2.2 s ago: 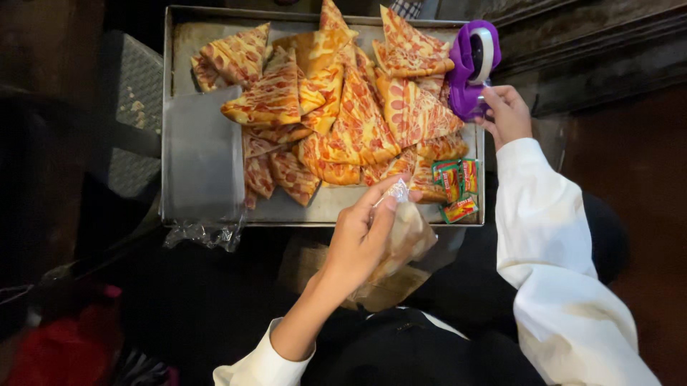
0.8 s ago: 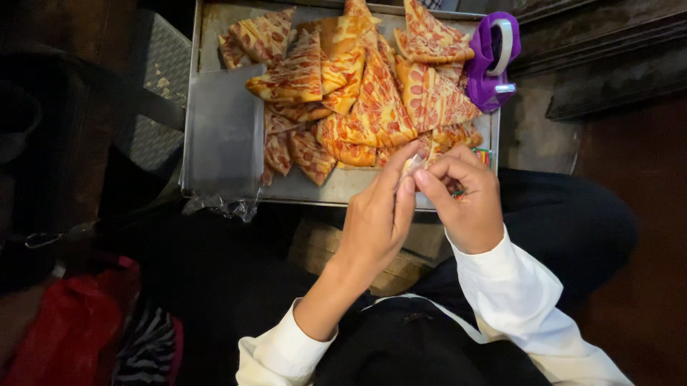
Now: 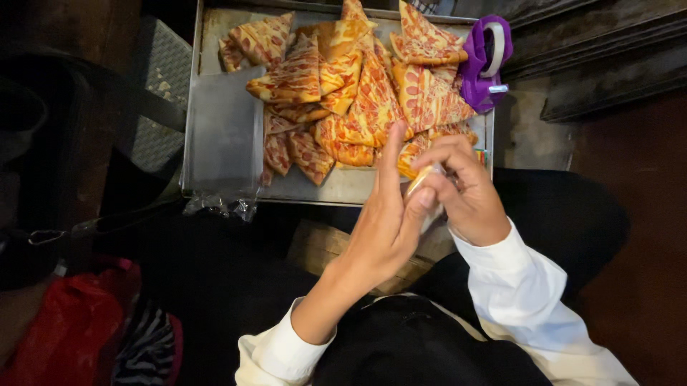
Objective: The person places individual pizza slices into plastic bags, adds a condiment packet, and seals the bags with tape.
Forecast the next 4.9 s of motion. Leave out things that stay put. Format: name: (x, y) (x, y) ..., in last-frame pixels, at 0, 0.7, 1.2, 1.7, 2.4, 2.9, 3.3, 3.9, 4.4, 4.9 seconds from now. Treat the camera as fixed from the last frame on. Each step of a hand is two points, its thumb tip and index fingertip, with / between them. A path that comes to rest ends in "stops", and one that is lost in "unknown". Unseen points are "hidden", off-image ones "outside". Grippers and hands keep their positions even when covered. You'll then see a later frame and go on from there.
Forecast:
bagged pizza slice with sauce packet: (425, 191) (425, 169) (388, 182) (363, 169) (364, 156) (376, 145) (377, 144) (375, 151) (382, 152) (370, 145)
left hand: (423, 197)/(395, 134) (400, 191)/(405, 161) (357, 199)/(360, 178) (334, 199)/(336, 171) (345, 194)/(336, 152) (372, 196)/(350, 154) (383, 204)/(352, 153) (372, 190)/(350, 154) (370, 189)/(349, 150) (352, 172)/(344, 150)
right hand: (434, 181)/(421, 166) (486, 119)/(455, 127) (486, 80)/(491, 83) (495, 111)/(496, 117) (478, 120)/(475, 124) (372, 185)/(379, 192) (368, 187)/(388, 191) (377, 175)/(374, 180) (378, 188)/(395, 190) (383, 217)/(399, 149)

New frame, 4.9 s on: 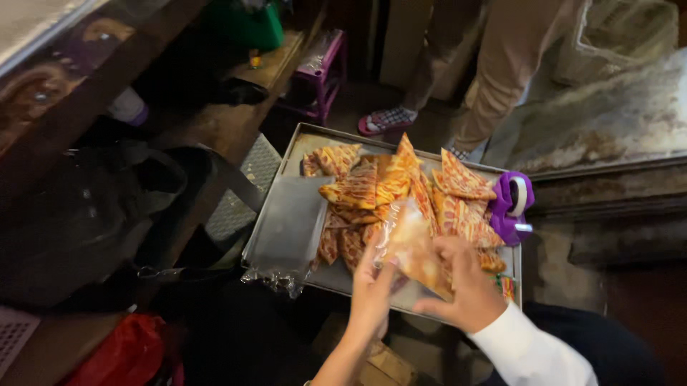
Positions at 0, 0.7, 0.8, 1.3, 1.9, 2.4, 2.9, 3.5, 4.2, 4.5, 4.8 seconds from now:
bagged pizza slice with sauce packet: (414, 247) (413, 301) (408, 303) (451, 262) hidden hidden hidden hidden hidden hidden hidden
clear plastic bag: hidden hidden hidden hidden hidden (288, 220) (290, 218) (368, 286) (398, 280) (395, 259) (403, 261)
left hand: (399, 264)/(393, 246) (400, 280)/(403, 289) (399, 282)/(399, 293) (340, 205)/(346, 199) (314, 198)/(313, 186) (321, 220)/(305, 199) (310, 247)/(311, 243) (347, 259)/(373, 245) (396, 282)/(402, 275) (390, 279)/(394, 249) (393, 272)/(393, 267)
right hand: (418, 312)/(437, 254) (424, 330)/(420, 310) (423, 335)/(418, 313) (479, 283)/(471, 279) (331, 81)/(292, 107) (474, 265)/(471, 254) (462, 275)/(454, 265) (424, 261)/(419, 249) (413, 256)/(449, 208) (414, 251)/(414, 241) (423, 254)/(417, 253)

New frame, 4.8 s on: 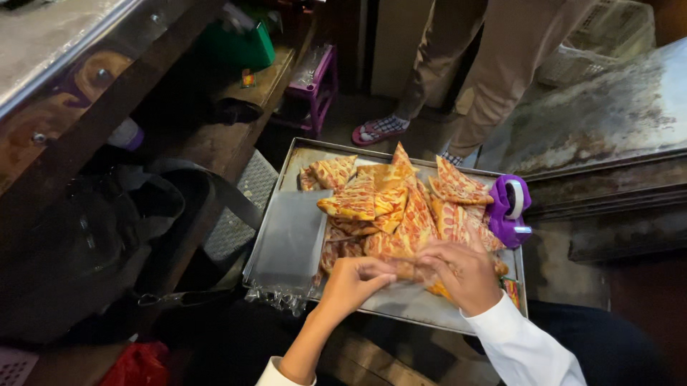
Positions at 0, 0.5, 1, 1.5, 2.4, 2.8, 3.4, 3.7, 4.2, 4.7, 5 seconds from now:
clear plastic bag: (406, 273) (408, 288) (411, 307) (427, 313) (433, 331) (440, 333) (407, 280) (349, 213) (354, 209) (381, 228) (400, 241)
pepperoni pizza slice: (458, 186) (458, 186) (458, 186) (458, 186) (458, 186) (458, 186) (458, 186) (458, 186) (464, 176) (527, 177) (486, 217)
left hand: (396, 285)/(396, 280) (403, 297)/(402, 283) (411, 317)/(417, 286) (423, 336)/(426, 280) (397, 336)/(429, 294) (405, 336)/(436, 300) (382, 281)/(396, 255) (317, 243)/(336, 220) (319, 241)/(339, 217) (344, 246)/(369, 229) (358, 254)/(390, 242)
right hand: (425, 266)/(420, 264) (423, 293)/(408, 283) (422, 318)/(403, 309) (407, 318)/(392, 297) (418, 340)/(386, 317) (412, 352)/(408, 339) (477, 295)/(456, 277) (485, 205)/(482, 213) (493, 179)/(492, 188) (582, 157)/(576, 156) (517, 187)/(507, 191)

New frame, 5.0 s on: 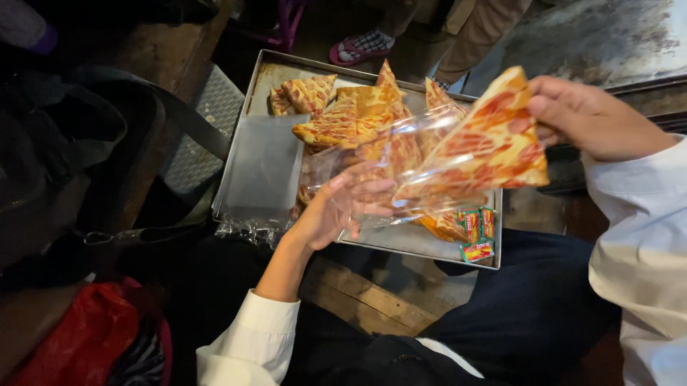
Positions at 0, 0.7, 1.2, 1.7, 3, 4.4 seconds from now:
clear plastic bag: (392, 172) (385, 185) (388, 180) (395, 191) (414, 189) (388, 157)
pepperoni pizza slice: (488, 145) (439, 181) (440, 182) (436, 189) (395, 192) (389, 166)
left hand: (344, 186)/(379, 173) (350, 189)/(384, 174) (347, 189)/(381, 172) (354, 201)/(385, 173) (376, 203)/(396, 173) (331, 176)/(360, 156)
right hand: (528, 110)/(514, 115) (485, 149)/(472, 161) (484, 143)/(470, 131) (482, 152)/(461, 138) (458, 189)/(432, 184) (470, 228)/(483, 222)

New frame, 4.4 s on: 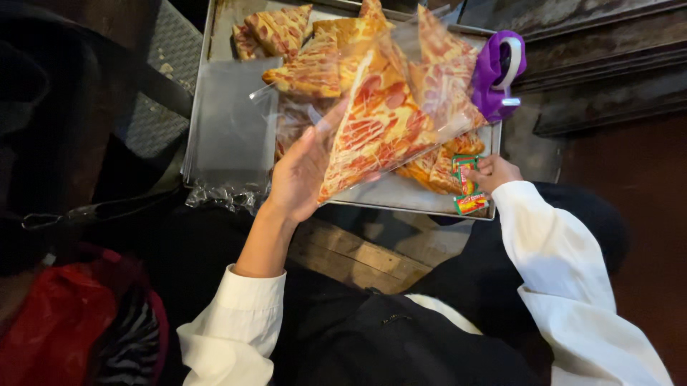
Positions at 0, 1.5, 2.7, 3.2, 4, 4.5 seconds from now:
clear plastic bag: (376, 107) (388, 134) (571, 190) (575, 180) (579, 192) (553, 190)
pepperoni pizza slice: (376, 123) (389, 143) (569, 197) (579, 200) (580, 195) (557, 186)
hot sauce packet: (465, 168) (411, 164) (565, 220) (567, 219) (562, 212) (559, 207)
left hand: (308, 135)/(342, 108) (338, 148)/(377, 125) (497, 195)/(512, 187) (500, 188)/(512, 188) (503, 192)/(517, 183) (512, 206)/(509, 184)
right hand: (465, 180)/(478, 173) (446, 158)/(443, 150) (598, 170)/(597, 171) (625, 160)/(629, 148) (603, 223)/(604, 195) (586, 184)/(581, 169)

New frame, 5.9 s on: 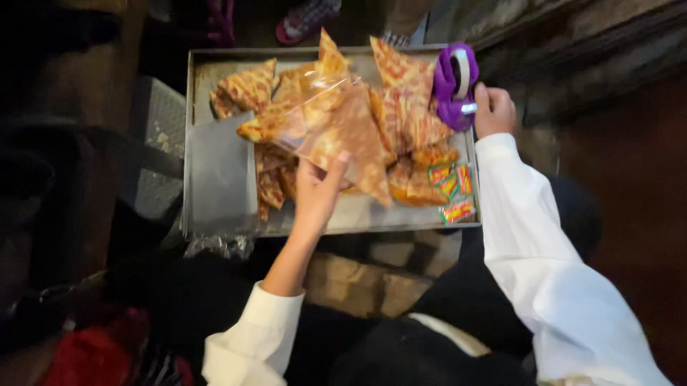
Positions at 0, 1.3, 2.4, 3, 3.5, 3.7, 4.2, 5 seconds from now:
clear plastic bag: (333, 129) (288, 124) (280, 130) (297, 134) (336, 150) (361, 158) (337, 154) (325, 151)
pepperoni pizza slice: (346, 139) (297, 134) (292, 130) (305, 135) (336, 150) (361, 158) (342, 156) (333, 153)
left hand: (347, 162)/(327, 140) (295, 150)/(285, 137) (299, 166)/(297, 155) (291, 163)/(294, 152) (317, 165)/(330, 157) (340, 176)/(353, 171) (332, 175)/(341, 175) (323, 168)/(326, 166)
right hand: (471, 93)/(475, 101) (472, 130)/(476, 129) (335, 162)/(328, 177) (343, 181)/(343, 180) (371, 160)/(397, 172) (394, 169)/(425, 165) (459, 107)/(469, 107) (470, 129)/(477, 132)

